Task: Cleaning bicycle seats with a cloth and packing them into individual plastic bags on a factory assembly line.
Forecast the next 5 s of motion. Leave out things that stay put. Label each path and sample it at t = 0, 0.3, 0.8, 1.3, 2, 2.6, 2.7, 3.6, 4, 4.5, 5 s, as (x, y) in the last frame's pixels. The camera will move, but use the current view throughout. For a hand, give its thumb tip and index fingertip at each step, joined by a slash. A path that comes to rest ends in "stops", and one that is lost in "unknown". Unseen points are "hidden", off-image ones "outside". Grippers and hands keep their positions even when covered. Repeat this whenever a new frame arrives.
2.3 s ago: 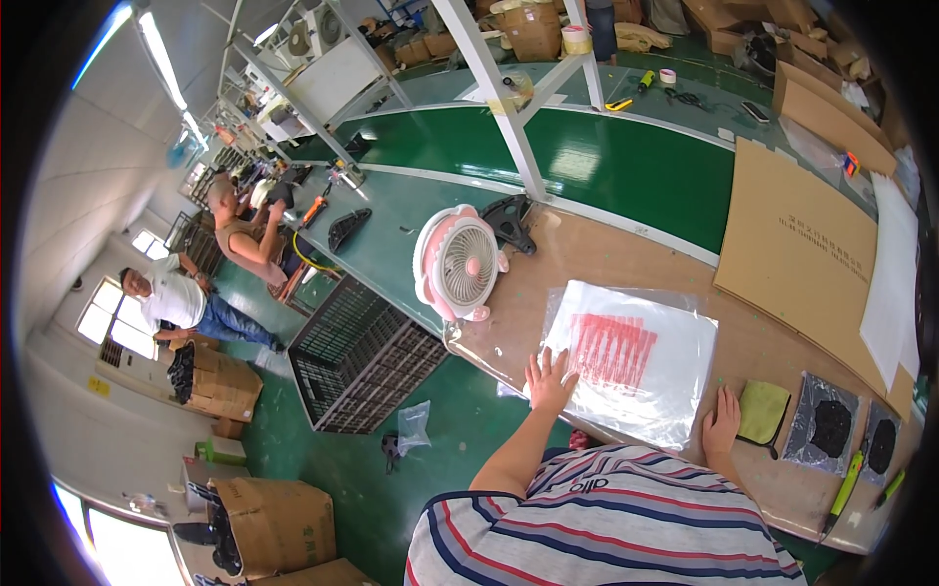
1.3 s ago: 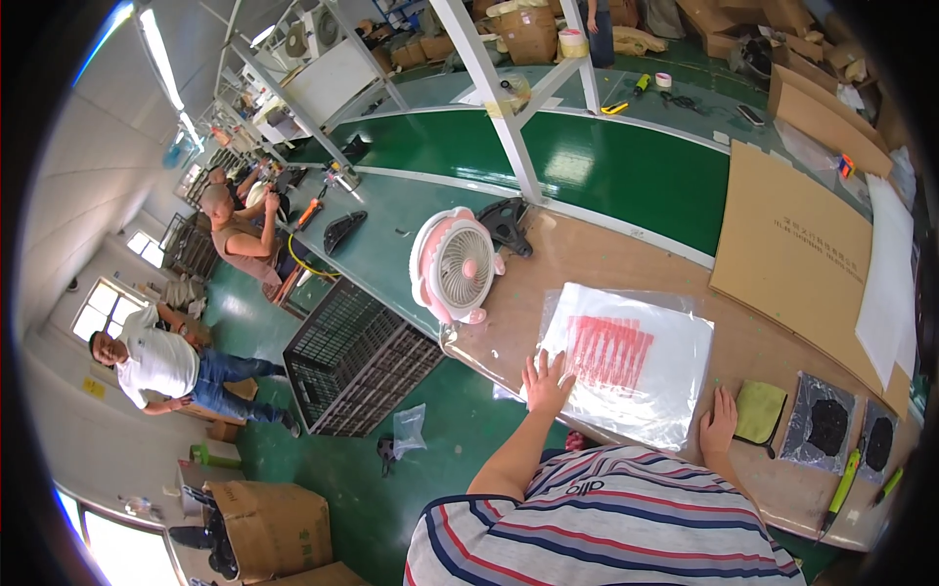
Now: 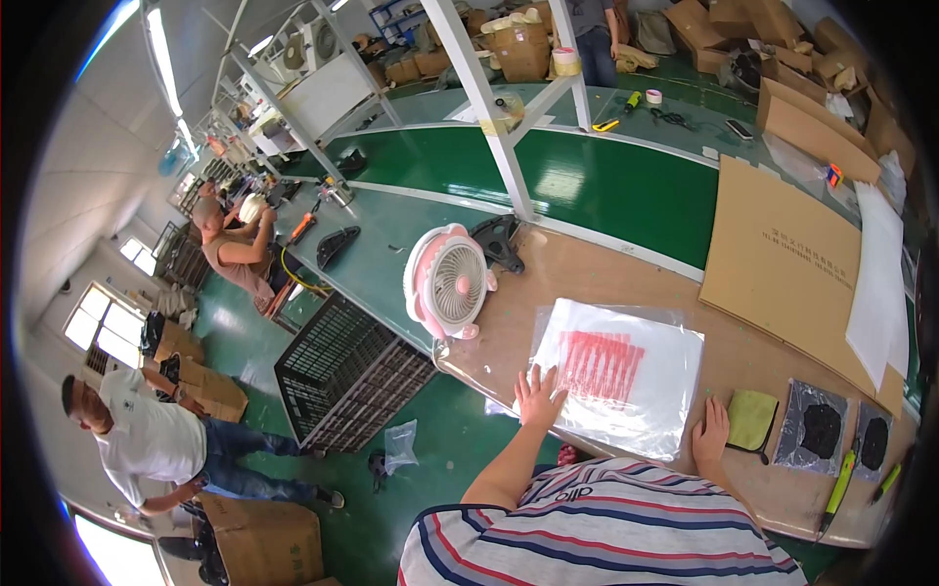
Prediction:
right hand: (702, 423)/(710, 400) (702, 424)/(710, 400) (703, 424)/(710, 401) (704, 424)/(711, 400) (708, 423)/(713, 399) (707, 421)/(711, 398) (707, 420)/(711, 397) (713, 419)/(719, 397) (688, 404)/(703, 383) (680, 409)/(697, 401) (675, 416)/(697, 397)

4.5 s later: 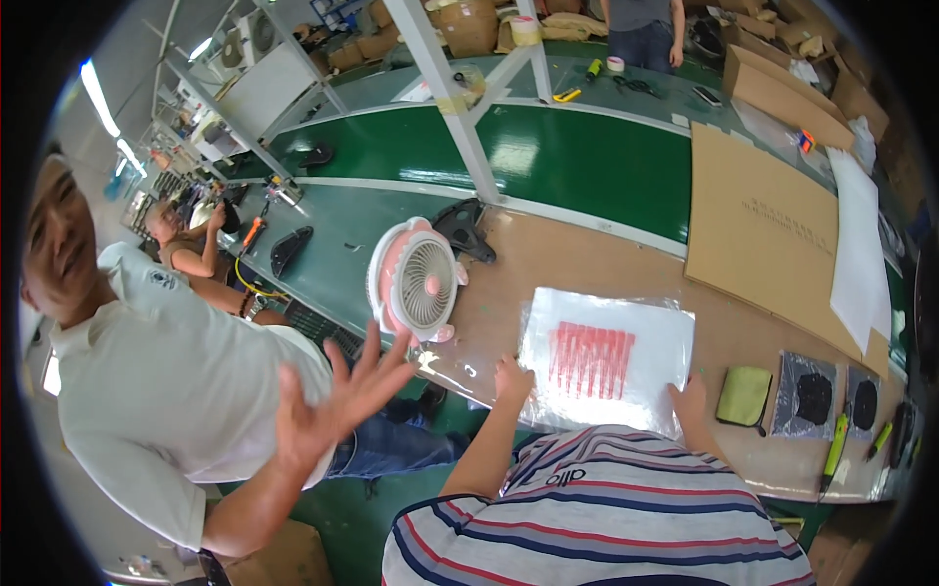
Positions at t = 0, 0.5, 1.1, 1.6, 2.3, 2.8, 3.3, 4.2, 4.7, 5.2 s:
left hand: (531, 374)/(511, 355) (536, 373)/(518, 359) (538, 368)/(520, 357) (531, 369)/(515, 357) (523, 371)/(518, 363) (524, 367)/(512, 361) (521, 365)/(501, 347) (573, 313)/(567, 301) (583, 316)/(584, 304) (591, 311)/(593, 302)
right hand: (671, 388)/(687, 377) (667, 395)/(688, 374) (669, 388)/(672, 375) (667, 389)/(676, 371) (671, 368)/(676, 365) (666, 389)/(674, 374) (669, 389)/(680, 379) (672, 369)/(676, 362) (666, 378)/(679, 357) (668, 370)/(676, 350)

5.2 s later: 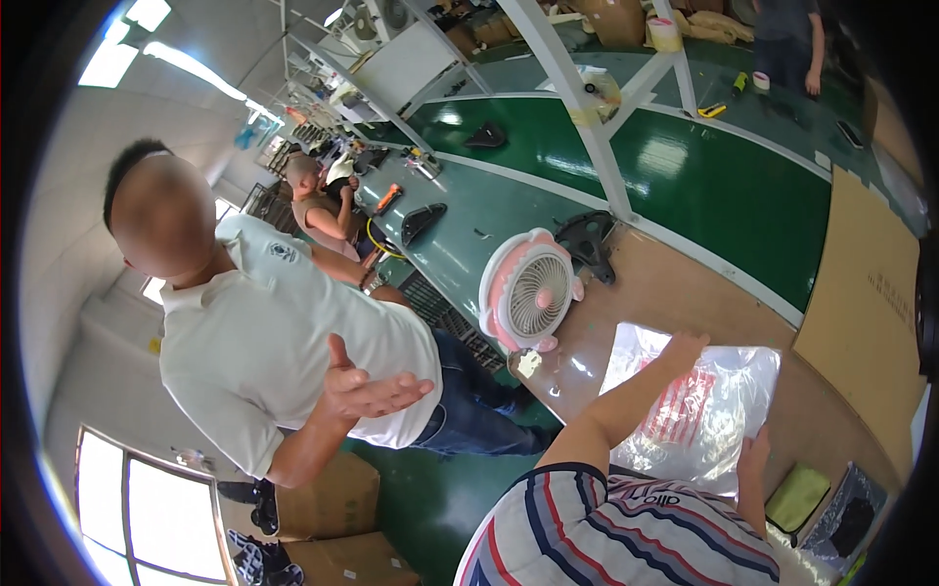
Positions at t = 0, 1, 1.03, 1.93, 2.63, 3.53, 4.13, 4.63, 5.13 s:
left hand: (696, 355)/(702, 346) (630, 394)/(615, 363) (630, 393)/(616, 362) (643, 404)/(643, 372) (652, 421)/(653, 388) (639, 428)/(636, 396) unknown
right hand: (747, 440)/(762, 421) (752, 460)/(766, 441) (753, 459)/(767, 441) (717, 459)/(738, 438) (714, 457)/(735, 434) (714, 456)/(731, 431) (712, 461)/(729, 434) (726, 412)/(737, 385) (705, 325)/(713, 298)

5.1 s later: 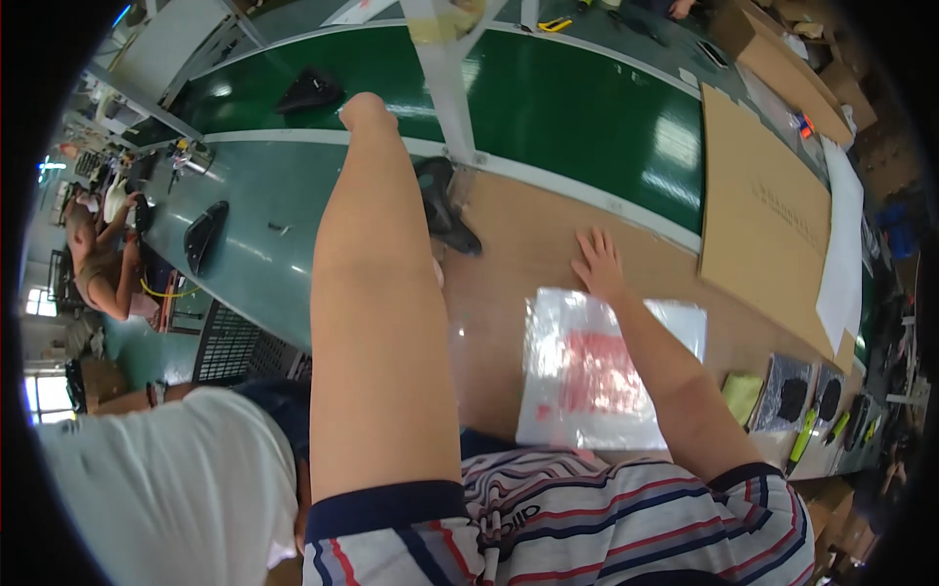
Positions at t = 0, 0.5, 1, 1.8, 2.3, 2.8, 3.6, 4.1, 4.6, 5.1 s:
black ribbed bicycle seat: (310, 92) (290, 104) (298, 104) (147, 73) (796, 387) (797, 442) (738, 374) (743, 375) (669, 384) (678, 371)
single clear plastic bag with red print: hidden hidden hidden hidden hidden hidden (614, 373) (612, 378) (587, 400) (587, 427)
left hand: (352, 103)/(353, 103) (305, 118)/(303, 127) (309, 112)/(312, 118) (185, 115)/(170, 116) (728, 485)/(761, 448) (785, 364)/(799, 335) (650, 393)/(649, 364) (645, 382)/(636, 377) (635, 378)/(640, 364) (577, 380)/(576, 373)
right hand: (569, 266)/(570, 234) (579, 306)/(588, 267) (585, 308)/(595, 270) (566, 259)/(569, 226) (748, 376)/(728, 377) (748, 430)/(733, 460) (732, 385)/(723, 379) (741, 387)/(727, 381) (673, 382)/(653, 378) (677, 383)/(678, 363)

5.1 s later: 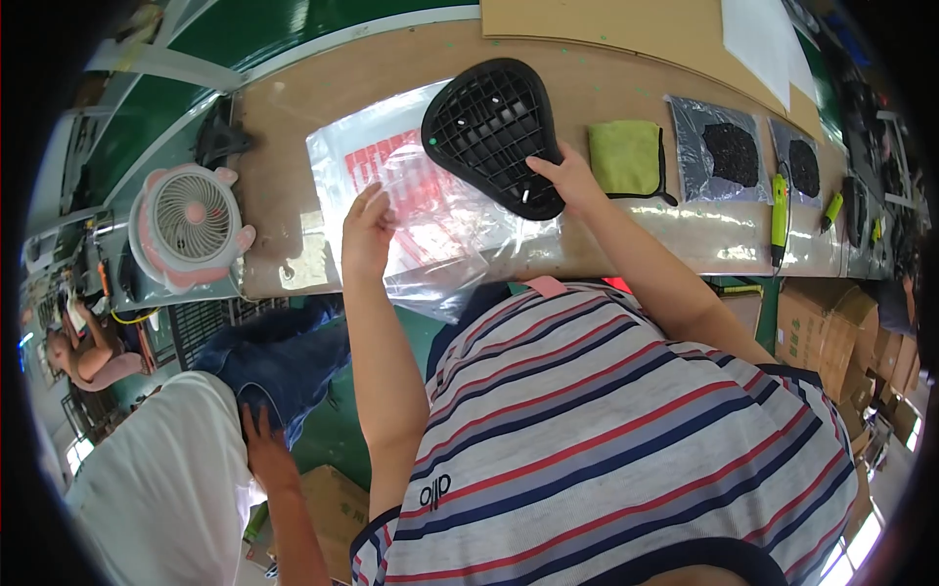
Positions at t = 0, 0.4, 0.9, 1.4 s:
black ribbed bicycle seat: (494, 135) (447, 175) (474, 146) (472, 98)
single clear plastic bag with red print: (423, 242) (426, 228) (441, 127) (474, 83)
left hand: (378, 192)/(382, 186) (367, 170)/(380, 172) (476, 198)/(489, 176) (581, 188)/(601, 172)
right hand: (530, 158)/(535, 138) (509, 195)/(500, 161) (514, 173)/(510, 164) (507, 138)/(524, 110)

